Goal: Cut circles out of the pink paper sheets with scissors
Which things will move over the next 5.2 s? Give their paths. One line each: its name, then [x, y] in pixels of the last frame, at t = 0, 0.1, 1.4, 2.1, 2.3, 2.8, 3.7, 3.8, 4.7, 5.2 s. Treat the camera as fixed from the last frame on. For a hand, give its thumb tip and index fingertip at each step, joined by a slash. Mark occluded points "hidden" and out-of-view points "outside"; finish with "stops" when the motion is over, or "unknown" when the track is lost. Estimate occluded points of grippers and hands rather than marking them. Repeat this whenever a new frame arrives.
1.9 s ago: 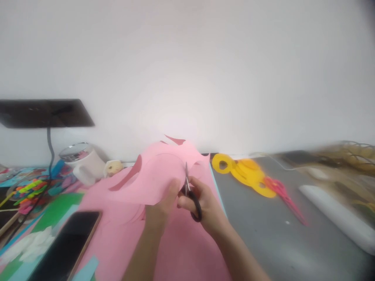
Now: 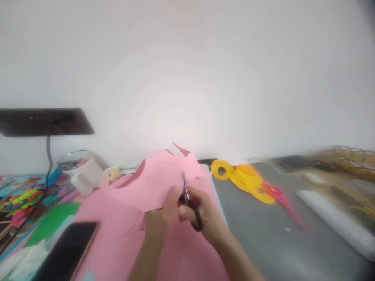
right hand: [172, 211]/[182, 209] [172, 210]/[181, 209] [173, 214]/[183, 213] [171, 219]/[185, 211] [171, 218]/[184, 211] [171, 216]/[181, 212] [174, 218]/[185, 212] [174, 218]/[185, 212] [171, 214]/[180, 213] [173, 218]/[184, 210]

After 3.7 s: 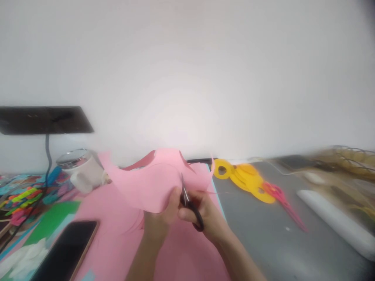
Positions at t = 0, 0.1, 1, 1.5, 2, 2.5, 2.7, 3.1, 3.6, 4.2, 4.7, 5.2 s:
right hand: [174, 218]/[185, 212] [174, 218]/[185, 212] [171, 214]/[180, 213] [174, 218]/[184, 210] [174, 217]/[186, 213] [173, 214]/[183, 214] [172, 214]/[183, 214] [173, 216]/[187, 209] [173, 215]/[186, 213] [173, 215]/[184, 208] [175, 214]/[184, 211] [180, 213]/[184, 212]

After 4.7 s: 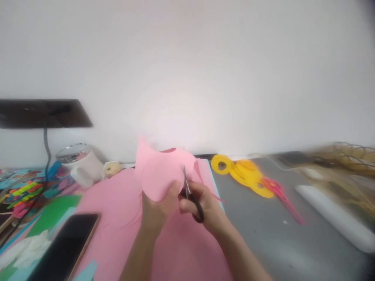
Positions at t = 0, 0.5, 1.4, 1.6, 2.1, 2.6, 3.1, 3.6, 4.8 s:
left hand: [177, 179]/[172, 177] [176, 180]/[174, 182] [177, 180]/[171, 172] [177, 179]/[171, 173] [173, 177]/[169, 179] [179, 180]/[177, 181] stops
right hand: [174, 206]/[184, 204] [180, 206]/[184, 205] [174, 208]/[185, 201] [175, 206]/[186, 202] [173, 203]/[184, 203] [172, 206]/[184, 200] [176, 205]/[183, 204] [173, 206]/[187, 202] [174, 208]/[194, 205]

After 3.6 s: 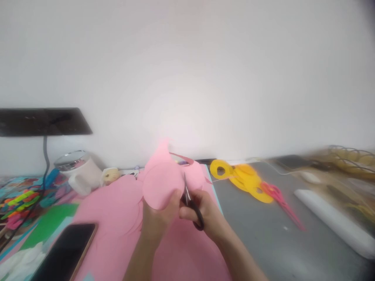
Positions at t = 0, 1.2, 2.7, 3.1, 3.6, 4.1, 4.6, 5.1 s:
right hand: [173, 214]/[186, 210] [174, 216]/[194, 213] [173, 215]/[189, 213] [174, 213]/[185, 214] [173, 214]/[183, 204] [174, 212]/[181, 204] [173, 215]/[182, 209] [173, 216]/[185, 207]

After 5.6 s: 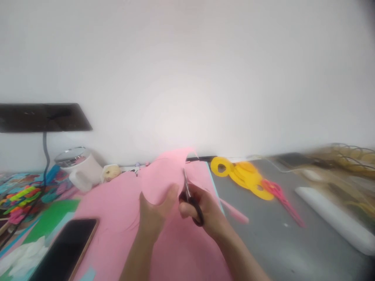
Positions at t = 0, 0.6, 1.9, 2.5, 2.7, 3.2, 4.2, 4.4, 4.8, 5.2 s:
left hand: [174, 182]/[170, 182] [175, 183]/[168, 183] [176, 185]/[168, 183] [179, 184]/[175, 186] [179, 185]/[174, 180] [179, 185]/[172, 178] [176, 185]/[175, 190] [176, 183]/[172, 187] [178, 185]/[173, 181] [177, 185]/[173, 183]
right hand: [181, 210]/[183, 203] [179, 207]/[182, 202] [175, 207]/[183, 203] [172, 209]/[180, 204] [173, 210]/[188, 204] [172, 208]/[186, 203] [175, 205]/[178, 200] [172, 207]/[180, 204] stops

